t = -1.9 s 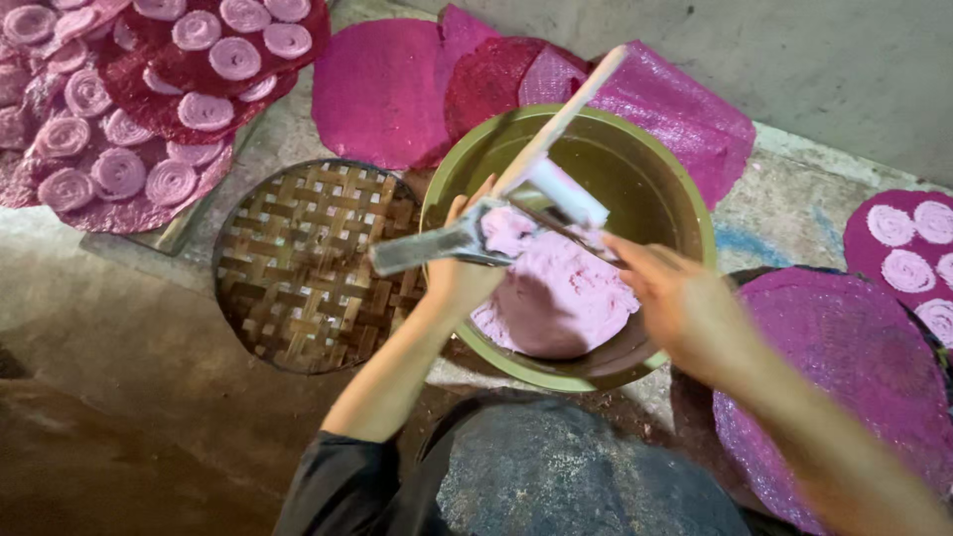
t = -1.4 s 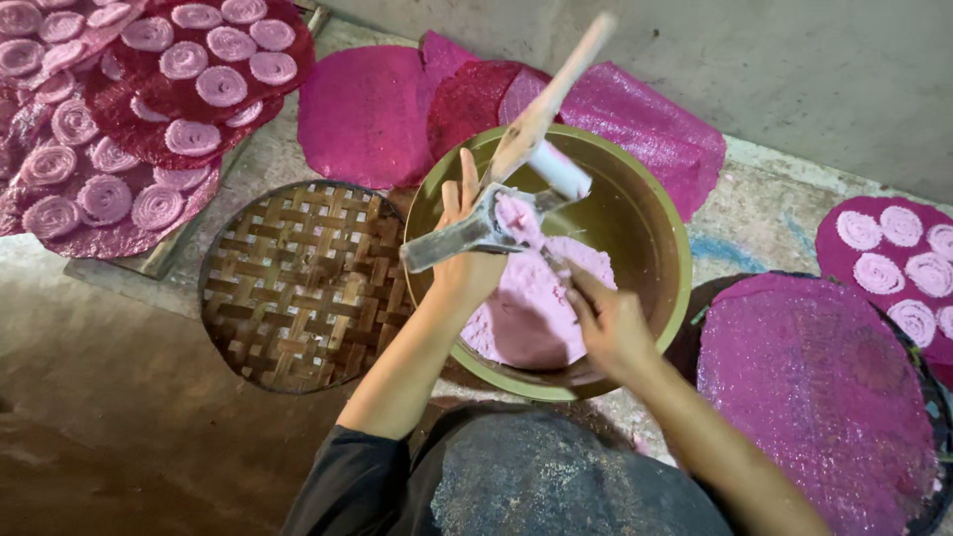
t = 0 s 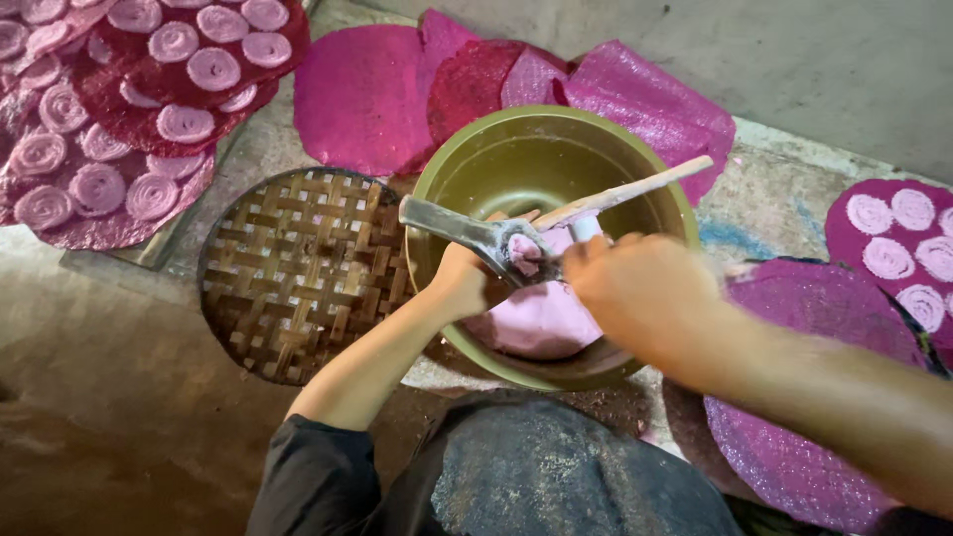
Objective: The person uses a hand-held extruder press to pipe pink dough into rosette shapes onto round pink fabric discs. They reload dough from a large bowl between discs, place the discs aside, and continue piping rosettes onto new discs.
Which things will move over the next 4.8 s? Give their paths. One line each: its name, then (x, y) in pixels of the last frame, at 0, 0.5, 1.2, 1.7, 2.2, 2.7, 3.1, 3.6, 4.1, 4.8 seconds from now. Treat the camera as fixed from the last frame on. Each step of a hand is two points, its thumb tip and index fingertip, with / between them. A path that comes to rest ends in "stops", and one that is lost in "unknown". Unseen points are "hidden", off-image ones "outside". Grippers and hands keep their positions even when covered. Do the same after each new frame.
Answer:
hand-held dough extruder press: (521, 243) (437, 190) (666, 363) (809, 453) outside (923, 443) (923, 434) (949, 432) (944, 430) (902, 403)
metal knife: (551, 268) (559, 241) (479, 263) stops
small loose pink dough coil: hidden hidden hidden hidden hidden hidden (891, 442) (891, 442) (891, 442) (797, 427)
left hand: (530, 278)/(532, 224) (465, 200)/(452, 166) (648, 398)/(652, 347) (741, 456)/(758, 397) outside (838, 351)/(854, 328) (803, 316)/(828, 318) (831, 302)/(870, 311) (841, 296)/(878, 311) (793, 449)/(813, 401)
right hand: (609, 287)/(603, 273) (610, 284)/(595, 263) (789, 420)/(906, 409) outside outside outside/(912, 494) outside/(936, 515) outside outside outside/(918, 480)

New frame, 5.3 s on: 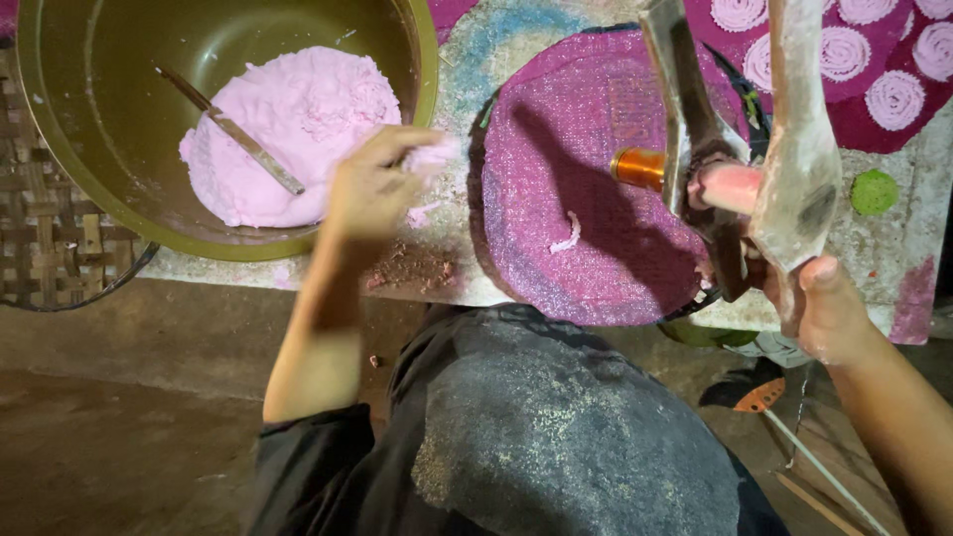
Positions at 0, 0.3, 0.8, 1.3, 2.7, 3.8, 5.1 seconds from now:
hand-held dough extruder press: (733, 186) (733, 190) (689, 199) (613, 206) (613, 190) (655, 189) (731, 182)
left hand: (438, 172)/(445, 141) (575, 266)/(594, 228) (422, 112)/(416, 60) (480, 81)/(516, 90) (442, 37)/(503, 56) (506, 35)/(565, 57) (518, 220)/(528, 211)
right hand: (827, 271)/(746, 212) (826, 280)/(730, 219) (794, 272)/(705, 236) (694, 242)/(656, 284) (692, 242)/(671, 284) (725, 243)/(705, 282) (798, 265)/(702, 231)

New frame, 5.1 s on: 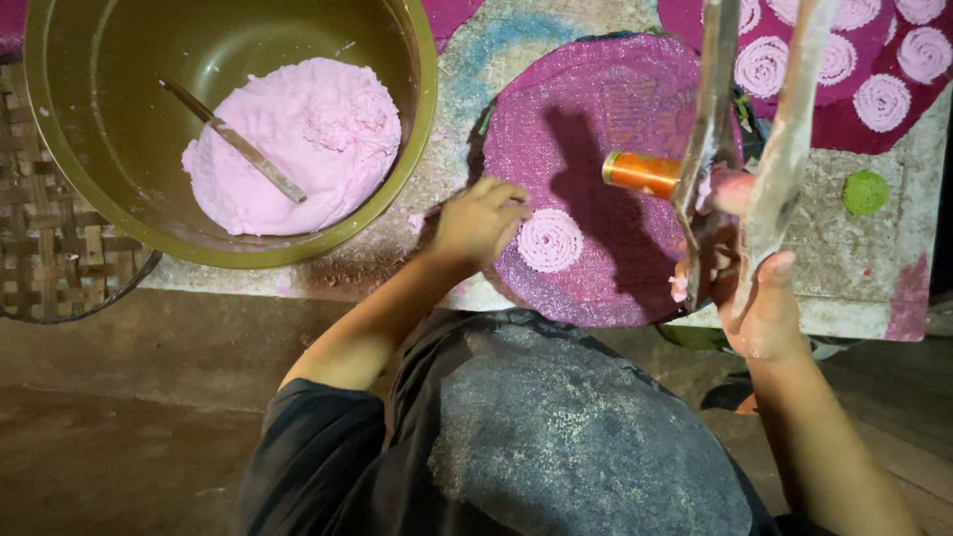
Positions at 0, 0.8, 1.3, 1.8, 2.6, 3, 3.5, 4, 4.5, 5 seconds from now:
hand-held dough extruder press: (727, 182) (698, 195) (595, 164) (583, 147) (624, 131) (617, 159) (580, 158) (642, 128) (652, 111) (698, 145)
left hand: (518, 224)/(528, 215) (507, 189)/(456, 137) (448, 46)/(495, 77) (421, 15)/(474, 54) outside/(514, 33) (461, 35)/(508, 67) (426, 27)/(474, 60) outside (595, 150)/(613, 104) (538, 171)/(542, 163)
right hand: (795, 261)/(700, 230) (777, 256)/(691, 242) (656, 199)/(653, 247) (644, 183)/(643, 207) (688, 168)/(696, 218) (682, 194)/(682, 244) (637, 193)/(644, 246) (700, 170)/(697, 206) (703, 159)/(696, 198) (748, 211)/(684, 215)

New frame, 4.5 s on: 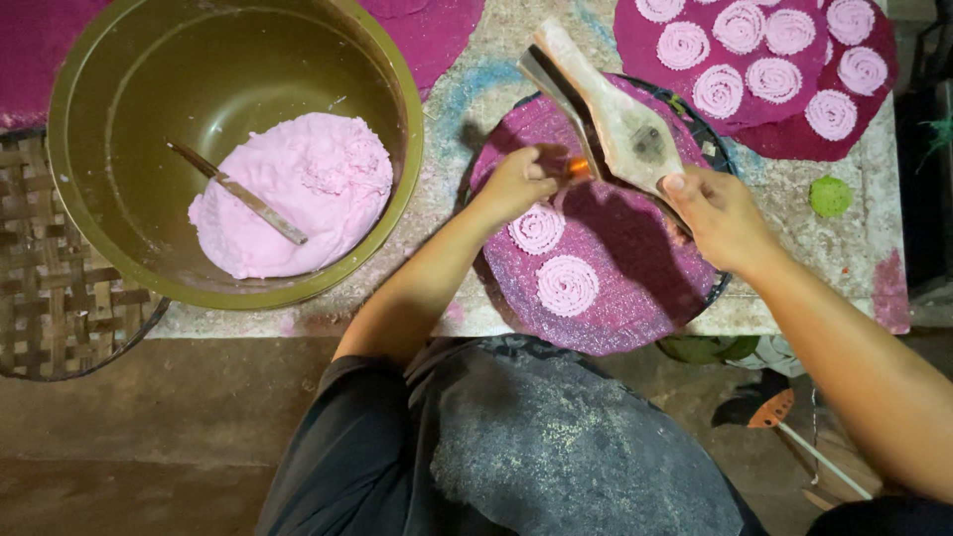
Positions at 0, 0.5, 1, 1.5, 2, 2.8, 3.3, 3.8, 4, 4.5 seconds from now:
hand-held dough extruder press: (619, 137) (664, 164) (729, 198) (607, 214) (520, 432) (208, 202) (90, 162) (111, 178) (89, 171) (172, 202)
metal knife: (238, 192) (238, 192) (238, 192) (238, 192) (238, 192) (238, 192) (284, 149) (288, 202) (339, 238) (339, 154)
left hand: (572, 175)/(584, 134) (523, 198)/(525, 191) (488, 236)/(515, 224) (537, 258)/(538, 192) (499, 420)/(512, 388) (228, 242)/(249, 230) (136, 205)/(110, 187) (160, 214)/(133, 198) (138, 201)/(96, 173) (197, 218)/(154, 162)
right hand: (670, 175)/(669, 212) (715, 218)/(660, 228) (772, 269)/(707, 239) (633, 299)/(629, 280) (604, 449)/(604, 388) (263, 143)/(190, 96) (241, 172)/(254, 156) (260, 223)/(282, 220) (335, 266)/(309, 248) (328, 150)/(335, 147)

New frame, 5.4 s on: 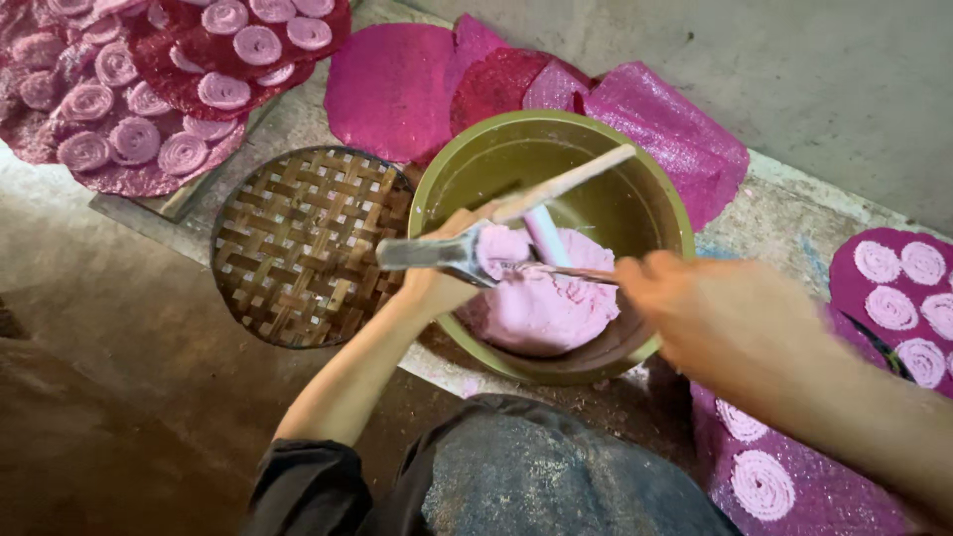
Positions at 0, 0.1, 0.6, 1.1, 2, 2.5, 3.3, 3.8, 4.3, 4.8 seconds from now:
hand-held dough extruder press: (494, 241) (508, 248) (502, 234) (498, 225) (472, 164) (596, 255) (593, 292) (889, 404) outside outside
metal knife: (566, 271) (568, 265) (581, 232) (586, 263) (536, 272) (536, 250) (537, 214) stops
round dark tray with pink fabric disc: (804, 439) (804, 439) (804, 439) (804, 439) (804, 439) (804, 439) (804, 439) (804, 439) (812, 436) (807, 416)
left hand: (515, 271)/(510, 209) (519, 274)/(513, 204) (512, 241)/(494, 182) (513, 244)/(507, 201) (490, 194)/(442, 128) (566, 308)/(586, 289) (581, 304)/(594, 268) (686, 340)/(690, 291) (775, 343)/(765, 323) (743, 423)/(710, 367)
right hand: (658, 309)/(638, 288) (662, 304)/(645, 278) (675, 272)/(683, 256) (622, 281)/(612, 267) (557, 302)/(544, 266) (654, 216)/(652, 153) (626, 352)/(666, 244) (839, 534)/(826, 399) outside outside

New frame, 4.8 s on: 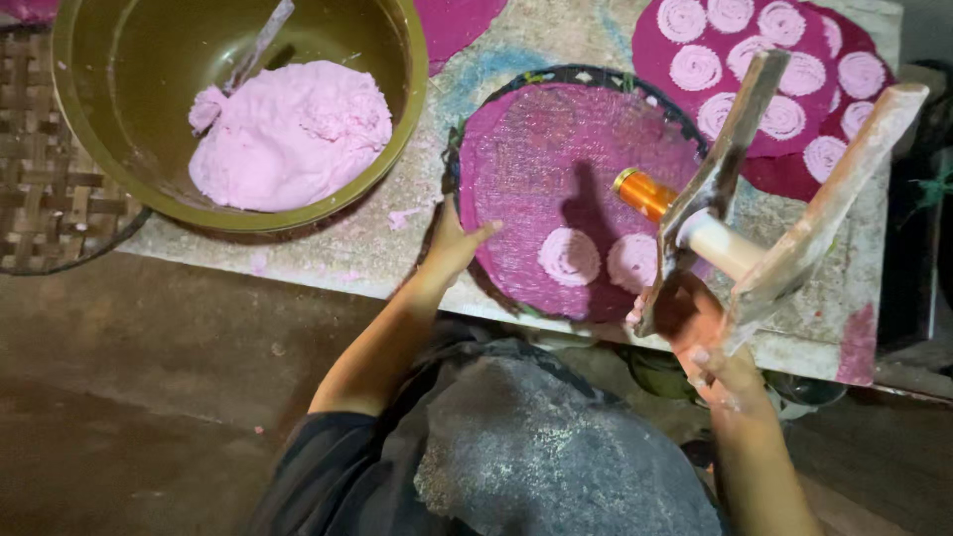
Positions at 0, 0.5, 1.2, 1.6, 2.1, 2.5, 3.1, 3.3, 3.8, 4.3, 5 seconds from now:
hand-held dough extruder press: (712, 235) (675, 213) (596, 182) (585, 166) (592, 154) (596, 166) (599, 158) (565, 147) (617, 159) (632, 164) (695, 191)
round dark tray with pink fabric disc: (578, 197) (583, 189) (588, 180) stops
left hand: (507, 219)/(476, 173) (490, 224)/(449, 188) (500, 85)/(525, 64) (482, 51)/(511, 57) (484, 16)/(516, 25) (486, 32)/(520, 41) (497, 29)/(531, 41) (462, 5)/(496, 21) (517, 17)/(559, 28) (574, 179)/(587, 152) (505, 189)/(535, 176)
right hand: (697, 355)/(665, 270) (670, 322)/(643, 252) (666, 229)/(623, 256) (650, 226)/(621, 271) (656, 219)/(629, 263) (670, 232)/(647, 283) (665, 217)/(645, 269) (624, 205)/(603, 252) (680, 225)/(655, 271) (678, 222)/(650, 235) (742, 266)/(673, 241)

